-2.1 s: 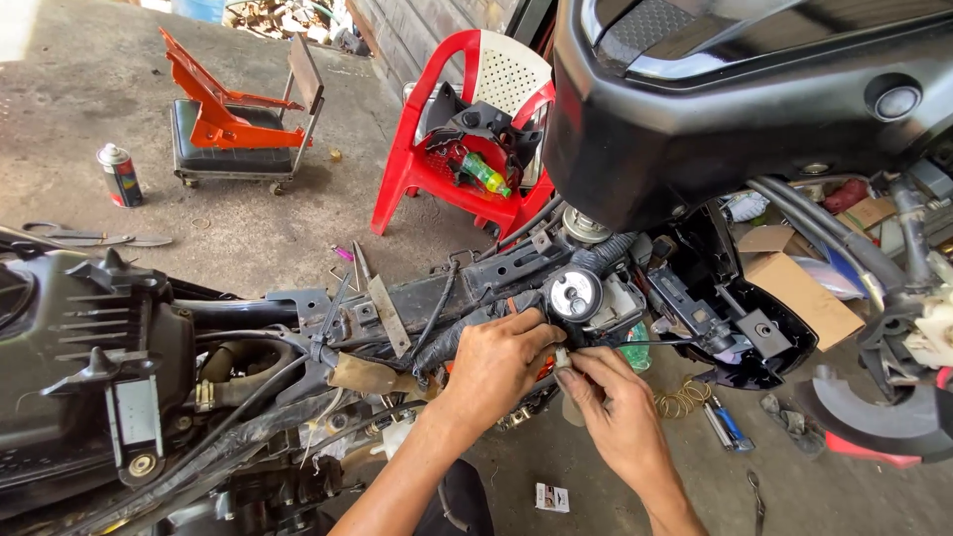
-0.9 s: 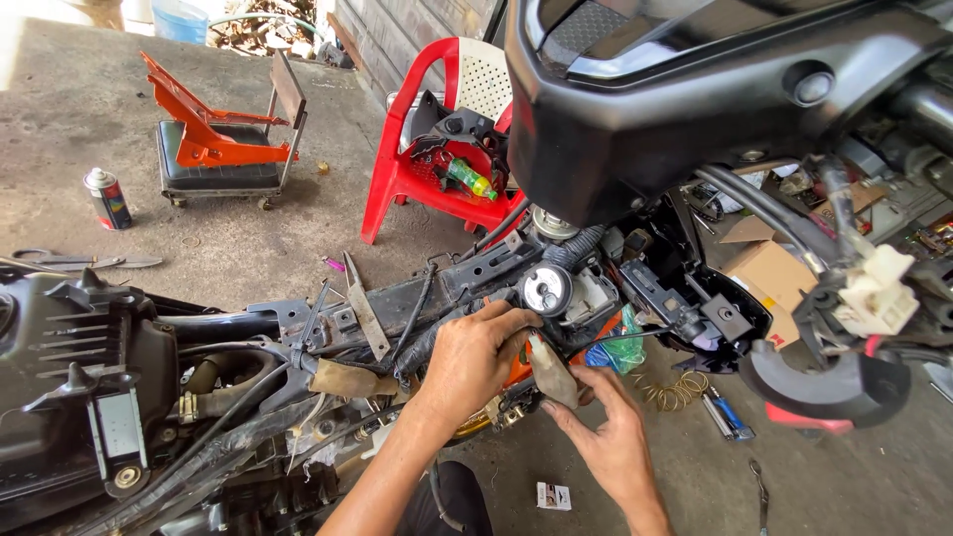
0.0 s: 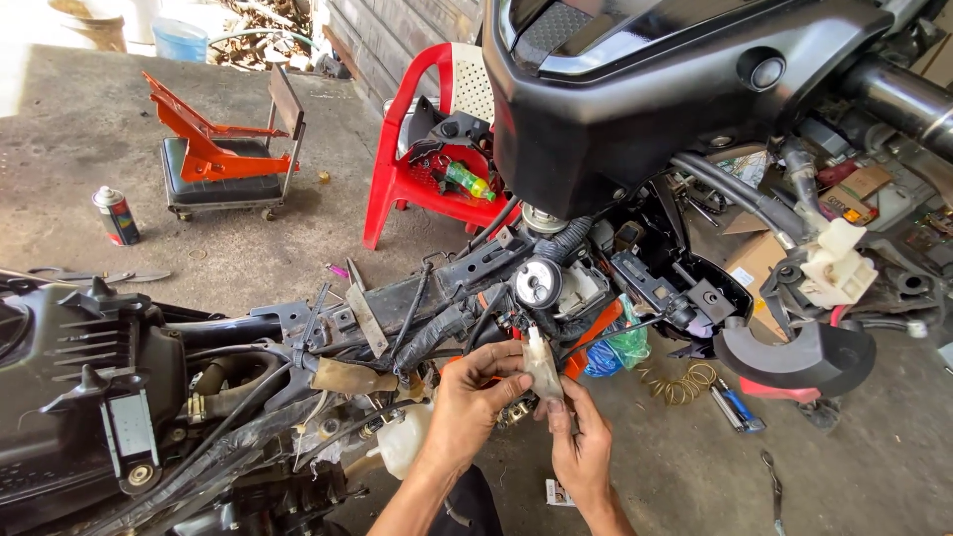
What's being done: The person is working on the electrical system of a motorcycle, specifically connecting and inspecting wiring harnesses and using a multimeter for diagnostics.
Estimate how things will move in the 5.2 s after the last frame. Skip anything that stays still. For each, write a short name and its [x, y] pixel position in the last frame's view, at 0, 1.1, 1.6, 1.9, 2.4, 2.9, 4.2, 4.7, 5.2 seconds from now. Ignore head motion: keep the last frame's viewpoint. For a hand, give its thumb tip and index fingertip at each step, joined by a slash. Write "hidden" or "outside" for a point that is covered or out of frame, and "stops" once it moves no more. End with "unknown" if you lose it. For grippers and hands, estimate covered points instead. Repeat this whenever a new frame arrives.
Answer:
wire connector with translucent sleeve: [542, 369] [532, 367] [538, 367] [534, 353] [525, 349] [537, 363] [548, 358] [552, 355] [527, 348]
left hand: [532, 380]/[530, 348] [520, 377]/[523, 363] [526, 357]/[538, 361] [518, 340]/[530, 339] [527, 333]/[534, 331] [537, 330]/[544, 350] [530, 349]/[544, 343] [515, 351]/[537, 339] [523, 413]/[550, 381]
right hand: [555, 404]/[549, 382] [535, 403]/[539, 384] [529, 420]/[559, 375] [545, 416]/[571, 374] [528, 397]/[532, 383] [554, 405]/[557, 403] [579, 389]/[576, 381] [594, 376]/[579, 393] [571, 389]/[562, 354]

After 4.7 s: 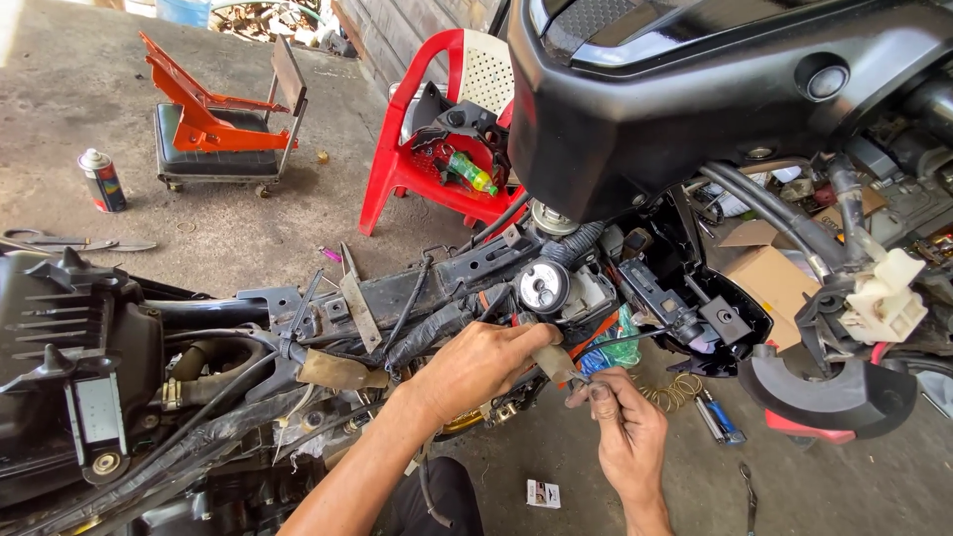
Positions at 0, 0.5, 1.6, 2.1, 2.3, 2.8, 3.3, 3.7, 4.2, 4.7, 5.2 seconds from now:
wire connector with translucent sleeve: [555, 362] [528, 352] [525, 353] [524, 385] [546, 373] [538, 360] [541, 344] [538, 339] [536, 368] [546, 352] [547, 344]
left hand: [517, 355]/[541, 344] [519, 418]/[550, 388] [514, 363]/[522, 348] [533, 371]/[528, 353] [532, 345]/[535, 338] [527, 331]/[530, 324] [564, 363]/[546, 322] [558, 343]/[520, 345] [532, 323]/[524, 325] [560, 369]/[541, 339] [548, 353]/[522, 337]
right hand: [598, 387]/[579, 403] [570, 397]/[563, 359] [511, 386]/[522, 370] [505, 414]/[547, 388] [539, 439]/[587, 392] [540, 407]/[554, 402] [543, 394]/[555, 387] [544, 400]/[547, 386] [544, 401]/[555, 375] [581, 358]/[573, 357] [597, 350]/[588, 357]

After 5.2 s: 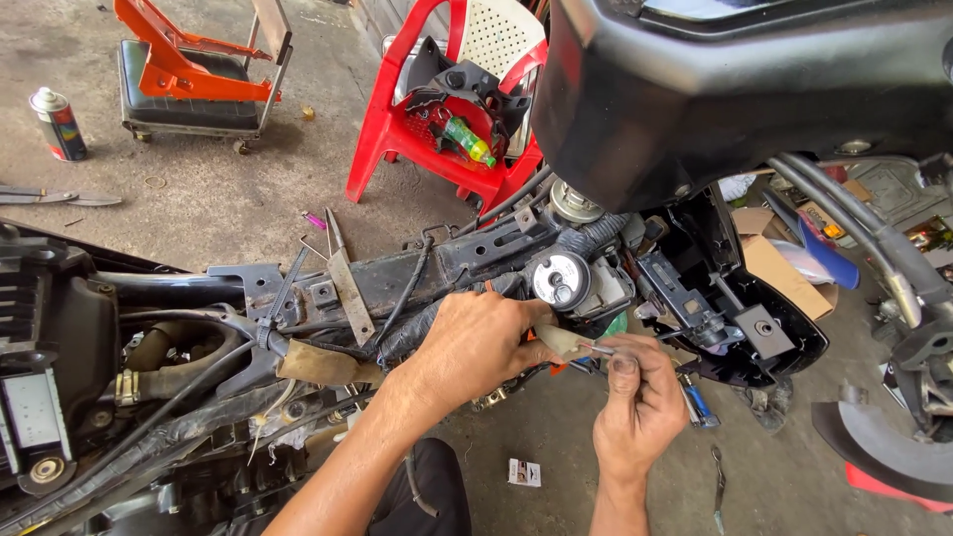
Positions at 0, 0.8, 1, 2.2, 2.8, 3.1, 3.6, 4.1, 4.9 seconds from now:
wire connector with translucent sleeve: [563, 342] [553, 355] [548, 354] [580, 341] [585, 348] [590, 341] [569, 328] [591, 365] [577, 357]
left hand: [561, 352]/[532, 330] [561, 360]/[555, 340] [559, 362]/[557, 341] [557, 399]/[598, 331] [580, 366]/[579, 333] [557, 351]/[558, 328] [590, 394]/[628, 349] [597, 372]/[573, 342] [561, 356]/[562, 351]
right hand: [623, 356]/[609, 360] [553, 391]/[562, 393] [549, 389]/[557, 395] [600, 373]/[598, 345] [601, 382]/[594, 355] [617, 372]/[608, 351] [614, 379]/[613, 375] [628, 377]/[619, 358] [593, 366]/[611, 382]

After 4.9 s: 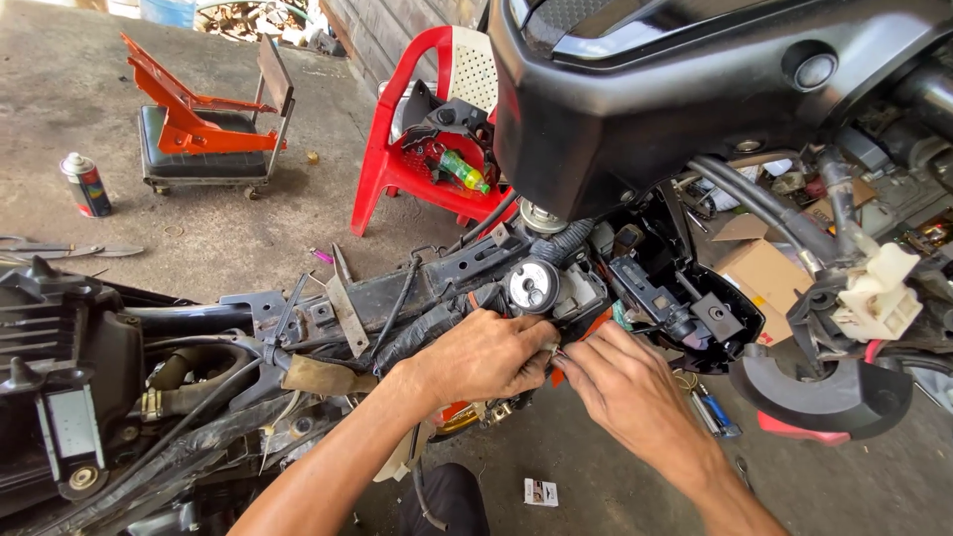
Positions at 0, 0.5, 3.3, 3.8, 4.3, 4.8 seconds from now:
key with yellow tag: hidden hidden hidden hidden [9, 384] [481, 319]
left hand: [535, 354]/[536, 349] [546, 376]/[544, 346] unknown
right hand: [564, 360]/[583, 374] [563, 373]/[574, 377] [604, 238]/[548, 181] unknown

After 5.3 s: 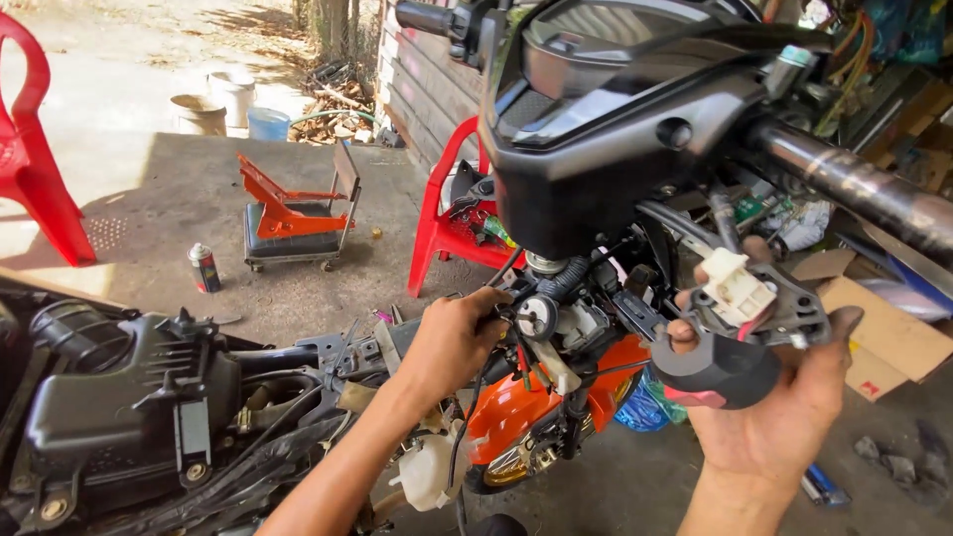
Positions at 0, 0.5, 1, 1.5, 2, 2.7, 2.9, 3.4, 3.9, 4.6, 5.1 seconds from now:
black handlebar switch housing with red button: [718, 369] [711, 366] [703, 365] [712, 360] [709, 365] [716, 364] [708, 362] [721, 375] [711, 373] [742, 377] [716, 378]
black cable with small white plug: hidden hidden hidden hidden hidden hidden hidden hidden [525, 424] [554, 485] [496, 417]
left hand: [501, 325]/[510, 305] [521, 327]/[501, 320] [530, 313]/[492, 323] [521, 324]/[497, 318] [533, 320]/[504, 321] [511, 324]/[497, 321] [523, 333]/[512, 306] [495, 345]/[473, 318] [535, 440]/[522, 403] [557, 484]/[556, 472] [506, 417]/[506, 403]
right hand: [846, 315]/[746, 252] [845, 317]/[791, 254] [829, 326]/[767, 287] [870, 340]/[698, 270] [851, 324]/[674, 295] [835, 327]/[746, 304] [840, 318]/[740, 314] [857, 335]/[706, 330] [794, 341]/[705, 348] [790, 338]/[737, 344] [620, 408]/[606, 403]

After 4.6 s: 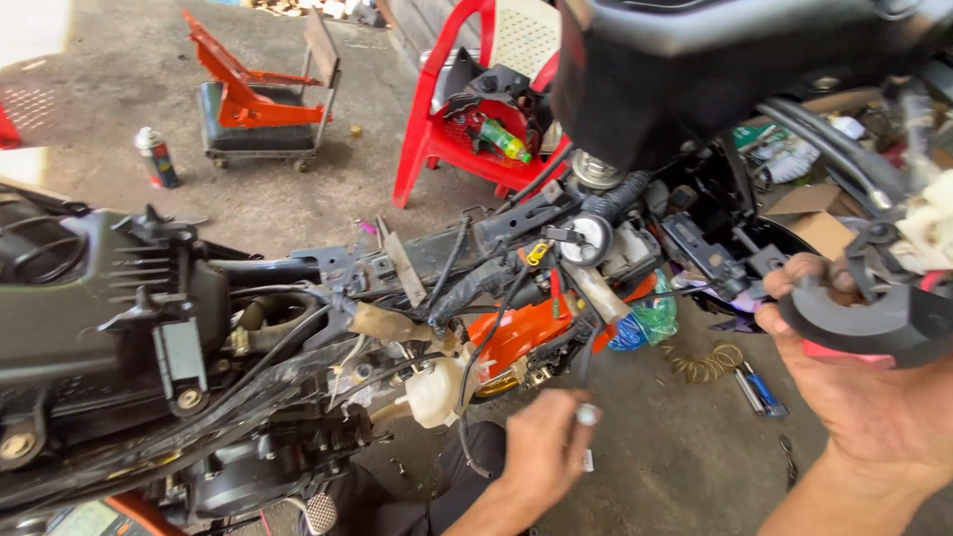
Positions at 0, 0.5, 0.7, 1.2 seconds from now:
black cable with small white plug: [587, 412] [534, 344] [547, 356] [584, 332]
left hand: [590, 412]/[588, 400] [545, 345]/[546, 330] [556, 355]/[563, 341] [601, 339]/[595, 312]
right hand: [935, 281]/[854, 284] [668, 340]/[650, 335] [615, 324]/[609, 321] [653, 327]/[661, 327]

